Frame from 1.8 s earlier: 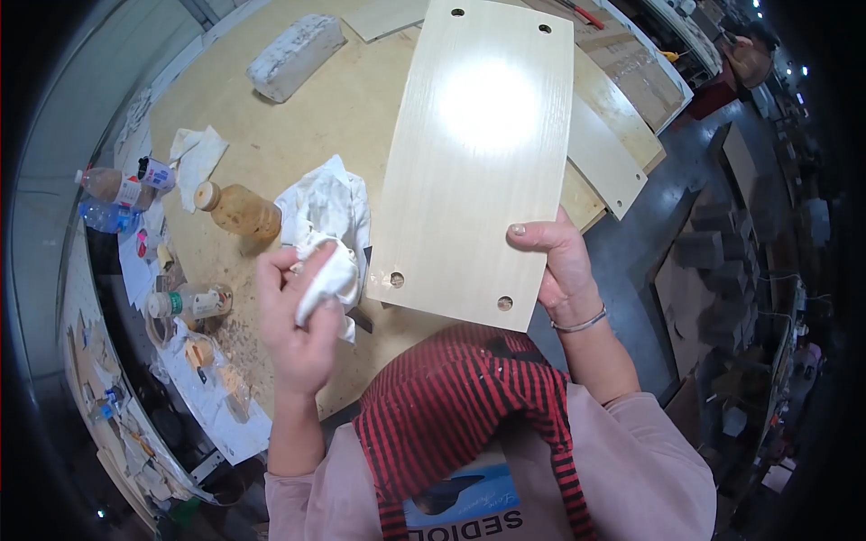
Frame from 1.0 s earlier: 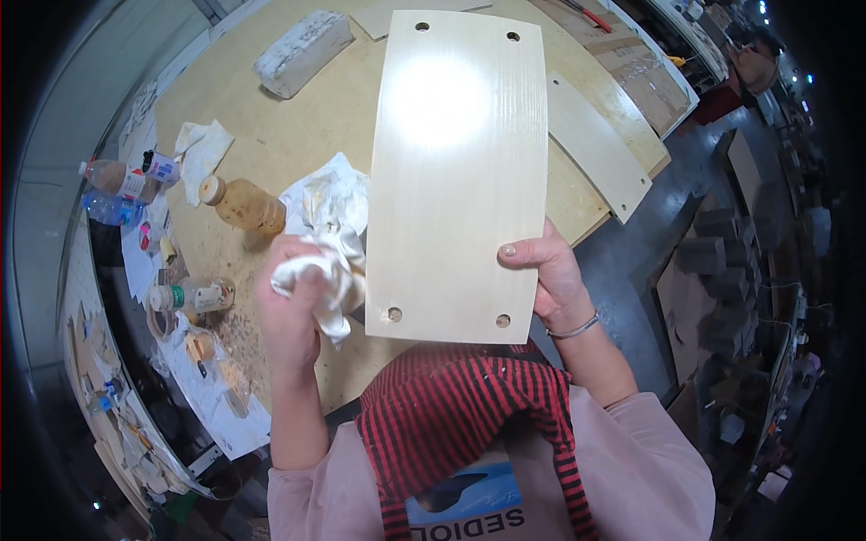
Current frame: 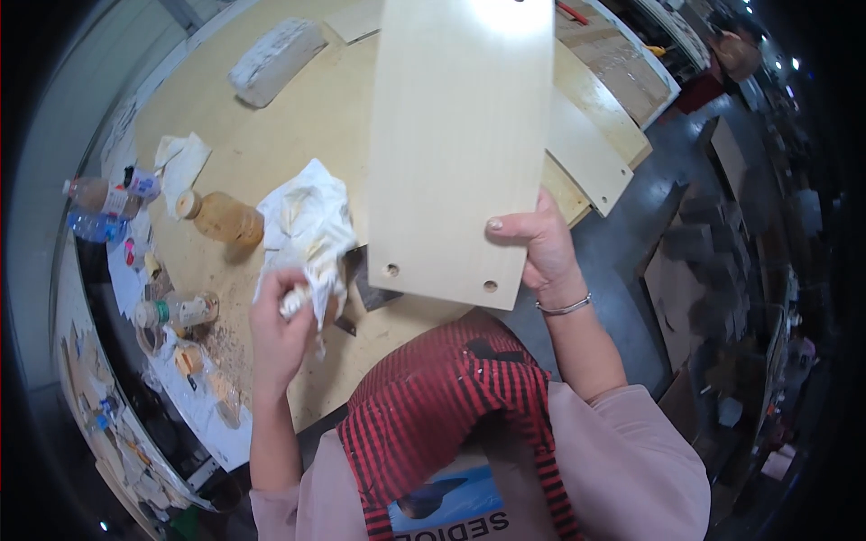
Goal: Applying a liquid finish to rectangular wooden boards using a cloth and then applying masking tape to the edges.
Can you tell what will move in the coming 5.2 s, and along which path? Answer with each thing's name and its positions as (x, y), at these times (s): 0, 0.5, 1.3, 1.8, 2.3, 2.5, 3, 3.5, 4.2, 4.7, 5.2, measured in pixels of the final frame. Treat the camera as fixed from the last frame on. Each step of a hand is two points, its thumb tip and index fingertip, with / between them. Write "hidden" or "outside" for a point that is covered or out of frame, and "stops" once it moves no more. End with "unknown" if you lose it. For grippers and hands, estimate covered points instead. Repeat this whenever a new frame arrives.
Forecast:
light wooden board with corner holes: (457, 146) (481, 145) (475, 150) (486, 147) (444, 162) (437, 172) (424, 197) (449, 185) (514, 177) (442, 255) (452, 232)
crumpled stained white rag: (314, 264) (311, 277) (299, 253) (225, 258) (225, 258) (225, 258) (225, 258) (225, 258) (310, 218) (352, 187) (244, 308)
left hand: (309, 302)/(305, 278) (320, 320)/(331, 310) (356, 271)/(342, 271) (311, 256)/(302, 234) (381, 267)/(386, 250) (394, 280)/(396, 257) (343, 110)/(297, 105) (245, 127)/(255, 116) (302, 227)/(301, 200) (416, 197)/(421, 169) (366, 258)/(341, 232)
right hand: (489, 230)/(477, 179) (515, 216)/(502, 164) (503, 222)/(489, 169) (518, 225)/(494, 175) (491, 267)/(472, 205) (476, 208)/(468, 195) (501, 197)/(498, 208) (507, 172)/(508, 188) (477, 174)/(460, 198) (381, 261)/(371, 292) (416, 248)/(412, 273)

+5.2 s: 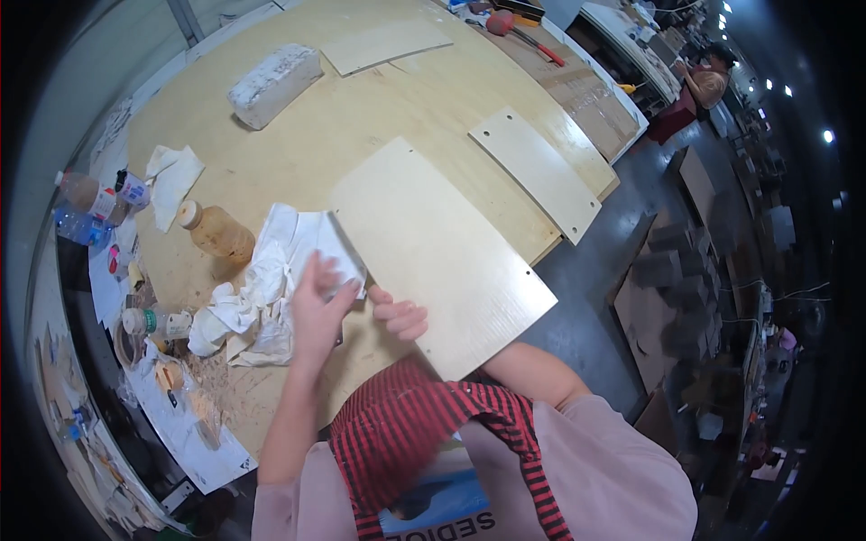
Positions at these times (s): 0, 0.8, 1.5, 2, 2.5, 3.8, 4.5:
light wooden board with corner holes: (436, 257) (462, 223) (464, 216) (479, 200) (465, 217) (442, 234) (442, 234)
white cloth: (298, 250) (304, 251) (281, 226) (459, 288) (279, 235) hidden (290, 289)
plastic bottle of amber liquid: (218, 231) (218, 231) (218, 231) (218, 231) (218, 231) (269, 231) (325, 212)
dark square sandpaper piece: (358, 297) (358, 297) (358, 297) (409, 234) (276, 180) stops
left hand: (353, 281)/(328, 256) (335, 281)/(324, 262) (214, 271)/(216, 252) (436, 276)/(429, 257) (250, 291)/(251, 272) unknown
right hand: (402, 271)/(398, 294) (506, 305)/(499, 282) (510, 280)/(503, 260) (524, 270)/(516, 249) (519, 282)/(509, 268) (304, 225)/(267, 202) (341, 205)/(327, 204)

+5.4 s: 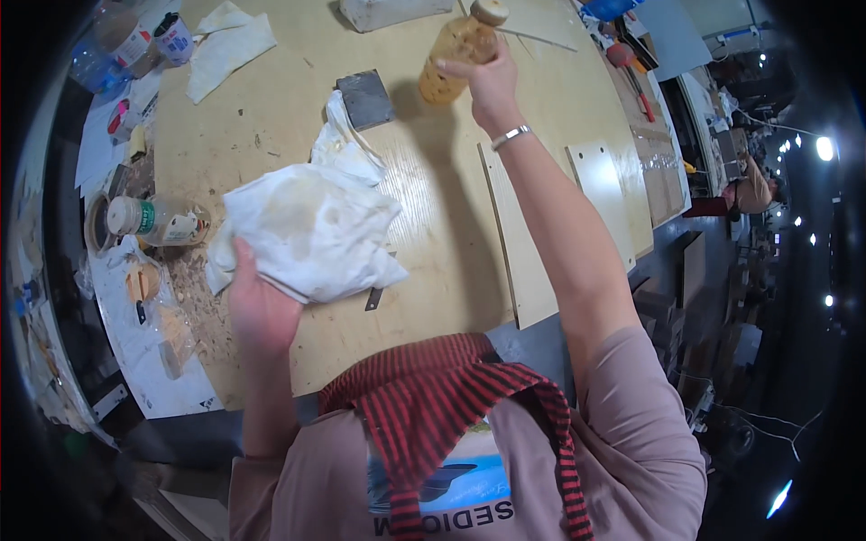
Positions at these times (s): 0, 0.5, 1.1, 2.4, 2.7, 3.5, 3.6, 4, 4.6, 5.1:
light wooden board with corner holes: (525, 243) (525, 243) (545, 244) (577, 266) (579, 293) (591, 263) (605, 265) (663, 229) (625, 234) (645, 251)
white cloth: (309, 233) (313, 219) (502, 234) (569, 181) (591, 217) (516, 90) (528, 123) (613, 314) (562, 302) (587, 310)
left hand: (242, 237)/(275, 205) (226, 234)/(259, 193) (470, 193)/(486, 185) (578, 225)/(587, 206) (589, 270)/(614, 251) (514, 87)/(510, 88) (526, 91)/(523, 96) (578, 362)/(610, 362) (569, 348)/(606, 337) (566, 353)/(604, 339)
right hand: (435, 72)/(465, 38) (560, 203)/(579, 189) (548, 307)/(551, 288) (578, 305)/(588, 278) (586, 320)/(588, 282) (601, 382)/(608, 338) (601, 379)/(608, 336) (635, 345)/(628, 307) (607, 348)/(606, 303) (619, 326)/(613, 286)

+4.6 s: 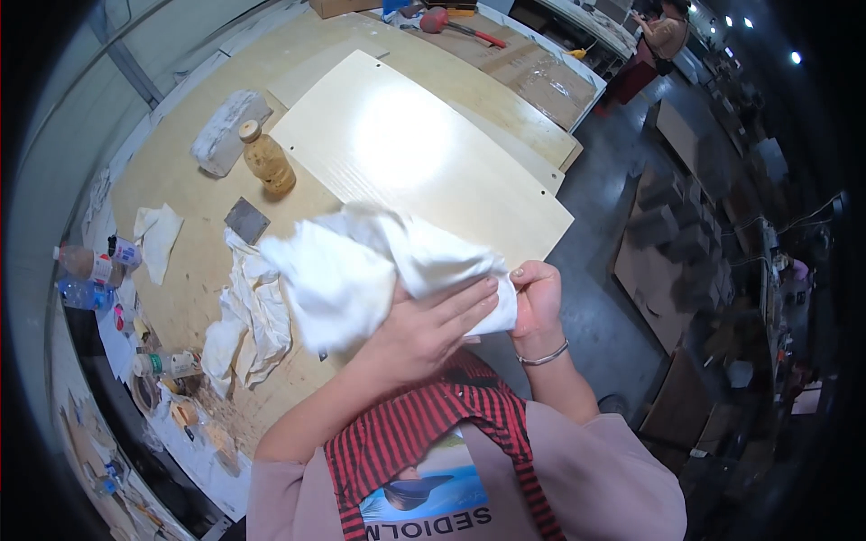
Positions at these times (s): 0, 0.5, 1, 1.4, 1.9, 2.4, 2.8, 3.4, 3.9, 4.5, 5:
light wooden board with corner holes: (419, 173) (426, 173) (423, 160) (386, 166) (387, 205) (422, 184) (439, 182) (444, 187) (448, 189) (425, 183) (422, 201)
white cloth: (386, 270) (435, 256) (423, 255) (357, 262) (338, 305) (350, 294) (348, 251) (345, 273) (400, 267) (344, 266) (327, 235)
left hand: (441, 303)/(461, 271) (450, 309)/(469, 273) (423, 276)/(433, 246) (316, 210)/(349, 204) (333, 210)/(356, 213) (412, 321)/(430, 293) (363, 289)/(382, 261) (358, 303)/(366, 289) (382, 282)/(385, 273) (314, 263)/(318, 250) (293, 219)/(295, 200)
right hand: (520, 275)/(493, 236) (500, 249)/(476, 218) (500, 240)/(482, 195) (471, 259)/(452, 208) (476, 230)/(436, 199) (473, 222)/(445, 184) (479, 227)/(458, 183) (481, 236)/(465, 194) (473, 241)/(463, 193) (467, 259)/(451, 208) (472, 299)/(447, 239)

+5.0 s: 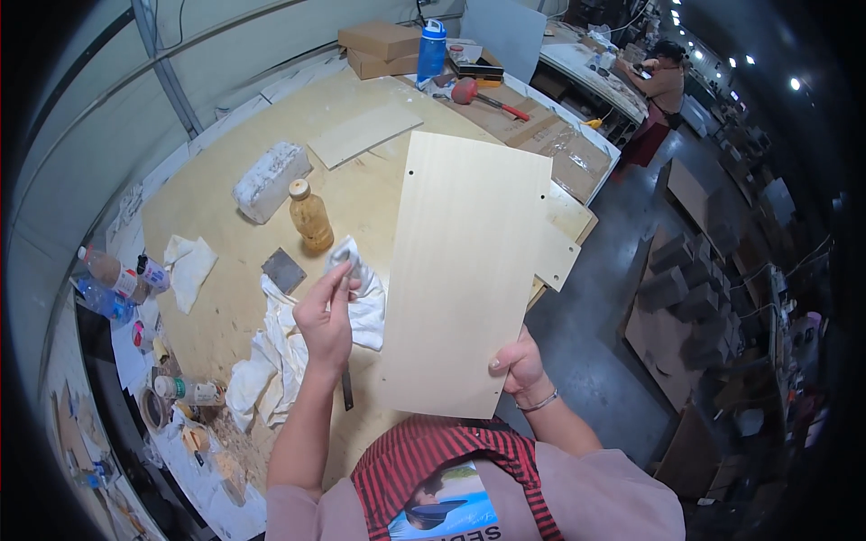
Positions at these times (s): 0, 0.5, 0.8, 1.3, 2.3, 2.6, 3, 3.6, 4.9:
light wooden board with corner holes: (463, 277) (390, 273) (390, 292) (396, 287) (439, 283) (426, 285) (416, 285) (437, 259) (437, 259)
light wooden board with corner holes: (556, 257) (556, 257) (556, 257) (556, 257) (556, 257) (529, 219) (529, 220) (536, 209) (542, 194)
left hand: (342, 281)/(345, 264) (411, 319)/(409, 300) (344, 291)/(353, 272) (342, 287)/(350, 268) (402, 294)/(410, 294) (392, 291)/(394, 291) (384, 287)/(388, 296) (491, 233)/(496, 246) (476, 260)/(483, 267)
right hand: (497, 362)/(477, 309) (433, 354)/(425, 306) (500, 281)/(497, 253) (467, 275)/(453, 280) (482, 267)/(473, 270) (568, 247)/(575, 245) (570, 254)/(570, 259) (553, 266)/(541, 270) (544, 256)/(527, 282)

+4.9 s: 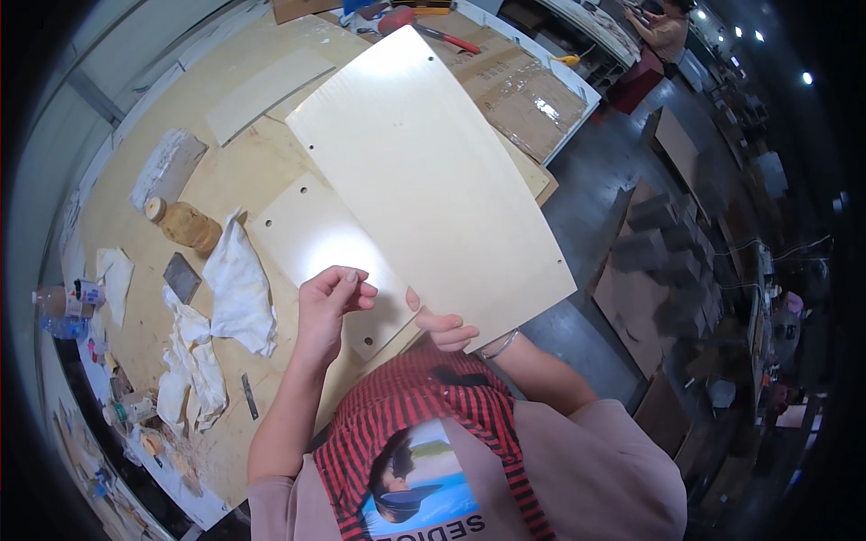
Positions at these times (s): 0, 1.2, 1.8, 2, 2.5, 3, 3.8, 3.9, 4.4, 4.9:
light wooden board with corner holes: (426, 189) (392, 227) (350, 261) (347, 267) stops
light wooden board with corner holes: (267, 92) (267, 92) (267, 92) (267, 92) (267, 92) (262, 93) (262, 86) (261, 88) (302, 177) (269, 360)
left hand: (351, 272)/(364, 277) (333, 318)/(344, 316) (336, 323)/(326, 308) (341, 325)/(328, 310) (313, 336)/(305, 324) (332, 345)/(318, 336) (336, 351)/(324, 338) (336, 348)/(323, 335) (316, 331)/(309, 325) (224, 351)/(221, 338)
right hand: (448, 263)/(413, 308) (441, 236)/(442, 247) (395, 258)/(405, 252) (399, 263)/(405, 256) (376, 157)/(380, 144) (287, 102)/(278, 76) (280, 85)/(273, 61) (280, 79)/(282, 59) (346, 134)/(350, 138) (352, 292)/(373, 284)

